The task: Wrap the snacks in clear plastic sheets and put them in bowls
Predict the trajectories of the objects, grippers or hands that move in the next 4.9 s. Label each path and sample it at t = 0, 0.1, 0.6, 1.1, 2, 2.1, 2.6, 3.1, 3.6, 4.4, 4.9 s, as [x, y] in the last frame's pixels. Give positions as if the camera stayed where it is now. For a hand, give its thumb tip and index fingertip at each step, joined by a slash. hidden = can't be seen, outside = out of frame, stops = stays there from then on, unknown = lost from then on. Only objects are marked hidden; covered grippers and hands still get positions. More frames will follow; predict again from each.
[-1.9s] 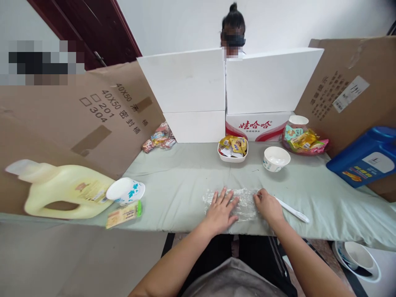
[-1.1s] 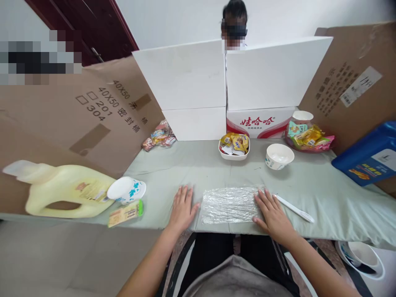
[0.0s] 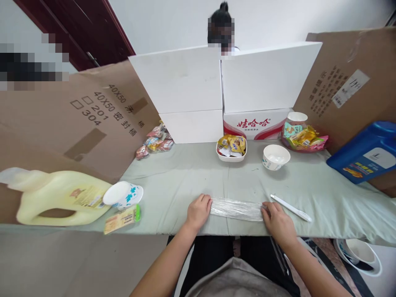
clear plastic sheet: [236, 210] [236, 209] [236, 197] [237, 197] [243, 217] [244, 217] [234, 199] [230, 194] [234, 199] [237, 201] [236, 195]
left hand: [210, 199]/[211, 200] [210, 199]/[211, 198] [211, 188]/[212, 188] [228, 203]/[223, 185] [240, 215]/[244, 209] [239, 216]/[244, 210] [233, 215]/[241, 199] [229, 214]/[238, 206] [230, 198]/[232, 197] [233, 206]/[238, 199] [229, 205]/[235, 196]
right hand: [264, 207]/[263, 204] [264, 208]/[265, 200] [261, 191]/[260, 185] [243, 207]/[247, 189] [273, 240]/[262, 233] [273, 241]/[256, 228] [241, 201]/[237, 203] [232, 188]/[232, 181] [232, 187]/[233, 180] [246, 226]/[239, 219] [239, 195]/[237, 196]

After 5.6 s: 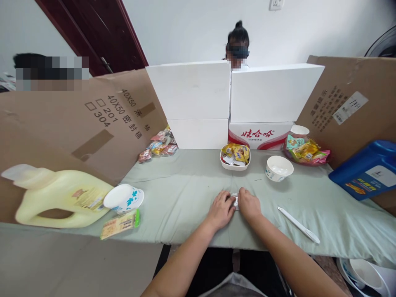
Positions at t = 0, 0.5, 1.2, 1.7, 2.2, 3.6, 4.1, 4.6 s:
left hand: [234, 207]/[237, 200] [231, 207]/[234, 196] [224, 202]/[226, 198] [224, 202]/[227, 199] [224, 202]/[227, 199] [169, 143]/[157, 141] unknown
right hand: [240, 194]/[241, 194] [236, 202]/[233, 193] [238, 210]/[232, 203] [273, 166]/[274, 164] [269, 171]/[272, 168] unknown

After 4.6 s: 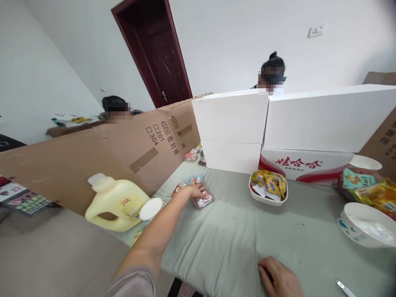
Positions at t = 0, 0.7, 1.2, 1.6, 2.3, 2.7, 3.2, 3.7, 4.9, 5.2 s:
clear plastic wrapping sheet: hidden hidden [244, 268] [262, 243] [274, 271] [273, 271] [273, 267] [271, 273] [269, 295] outside
brown snack packet: [203, 199] [223, 232] [247, 272] [264, 248] [278, 277] [277, 277] [278, 275] [273, 278] stops
wrapped brown snack packet: [180, 191] [183, 205] stops
wrapped blue snack packet: [196, 180] [202, 193] stops
white utility knife: [345, 290] [345, 290] [345, 290] [345, 290] [311, 275] [291, 277] outside stops
left hand: [208, 198]/[202, 185] [228, 243]/[228, 227] [245, 260]/[241, 245] [265, 256]/[264, 241] [264, 286]/[265, 266] [262, 282]/[269, 272] [264, 271]/[268, 261] [248, 273]/[251, 257] outside [274, 294]/[279, 272]
right hand: [260, 265]/[258, 269] [263, 266]/[259, 269] [263, 267]/[259, 268] [277, 264]/[271, 259] [329, 294]/[314, 277] [304, 288]/[287, 272] [285, 284]/[279, 254] outside/[296, 283] outside [300, 288]/[284, 274]

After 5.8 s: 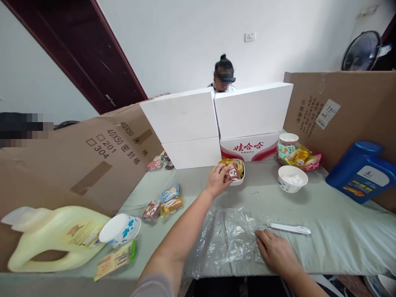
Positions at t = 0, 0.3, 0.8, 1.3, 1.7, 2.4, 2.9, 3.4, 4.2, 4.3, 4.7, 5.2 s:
clear plastic wrapping sheet: [228, 241] [227, 240] [235, 243] [228, 250] [228, 236] [228, 229] [229, 233] [231, 236] [232, 233] [231, 233] [230, 236] [233, 237]
left hand: [230, 182]/[230, 169] [234, 180]/[234, 168] [220, 296]/[227, 256] [200, 278]/[205, 280] [206, 224]/[207, 226] [206, 218]/[204, 212] [203, 218]/[202, 214] [205, 216]/[204, 212] [237, 252]/[234, 222] [230, 249]/[226, 220] [199, 256]/[202, 238] [196, 253]/[203, 253]
right hand: [260, 238]/[256, 234] [260, 238]/[256, 234] [256, 257]/[254, 236] [262, 270]/[256, 273] [253, 224]/[251, 224] [256, 221]/[256, 212] [259, 229]/[259, 217] [263, 234]/[258, 224] [241, 240]/[237, 222] [237, 245]/[234, 223] [253, 270]/[244, 242] [270, 261]/[263, 260]

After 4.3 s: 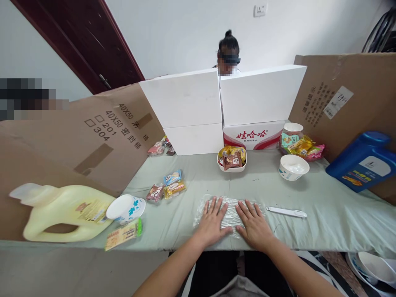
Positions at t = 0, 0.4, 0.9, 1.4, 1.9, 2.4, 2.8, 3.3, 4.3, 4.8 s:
clear plastic wrapping sheet: [231, 214] [230, 217] [234, 218] [236, 217] [235, 216] [241, 226] [247, 232] [238, 218] [245, 221] [250, 226]
left hand: [231, 228]/[227, 203] [201, 233]/[204, 218] [199, 230]/[206, 231] [208, 205]/[209, 202] [236, 222]/[231, 204] [225, 220]/[226, 212] [242, 241]/[249, 230] [235, 235]/[244, 231] [246, 231]/[247, 211] [248, 243]/[251, 225]
right hand: [237, 225]/[235, 206] [251, 246]/[243, 222] [267, 239]/[260, 237] [266, 214]/[265, 212] [237, 234]/[237, 210] [275, 251]/[262, 237] [266, 255]/[259, 255] [240, 207]/[238, 203] [255, 235]/[246, 217] [261, 253]/[251, 247]

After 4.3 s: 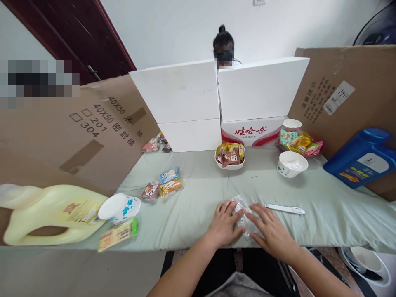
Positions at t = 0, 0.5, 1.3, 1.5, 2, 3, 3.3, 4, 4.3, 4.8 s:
clear plastic wrapping sheet: [243, 219] [248, 224] [245, 214] [246, 214] [243, 218] [277, 172] hidden hidden hidden hidden
brown snack packet: [231, 158] [231, 158] [231, 158] [231, 158] [231, 158] [231, 158] [231, 158] [231, 158] [231, 158] [266, 187]
white square snack bowl: [230, 157] [230, 157] [230, 157] [230, 157] [230, 157] [230, 157] [230, 157] [230, 157] [229, 157] [263, 186]
left hand: [245, 229]/[245, 209] [246, 241]/[249, 223] [236, 227]/[248, 219] [238, 229]/[248, 225] [237, 230]/[243, 228] [236, 224]/[242, 226] stops
right hand: [254, 233]/[245, 215] [260, 250]/[249, 245] [251, 208]/[249, 208] [252, 206]/[251, 206] [238, 232]/[238, 208] [281, 179]/[273, 173] unknown

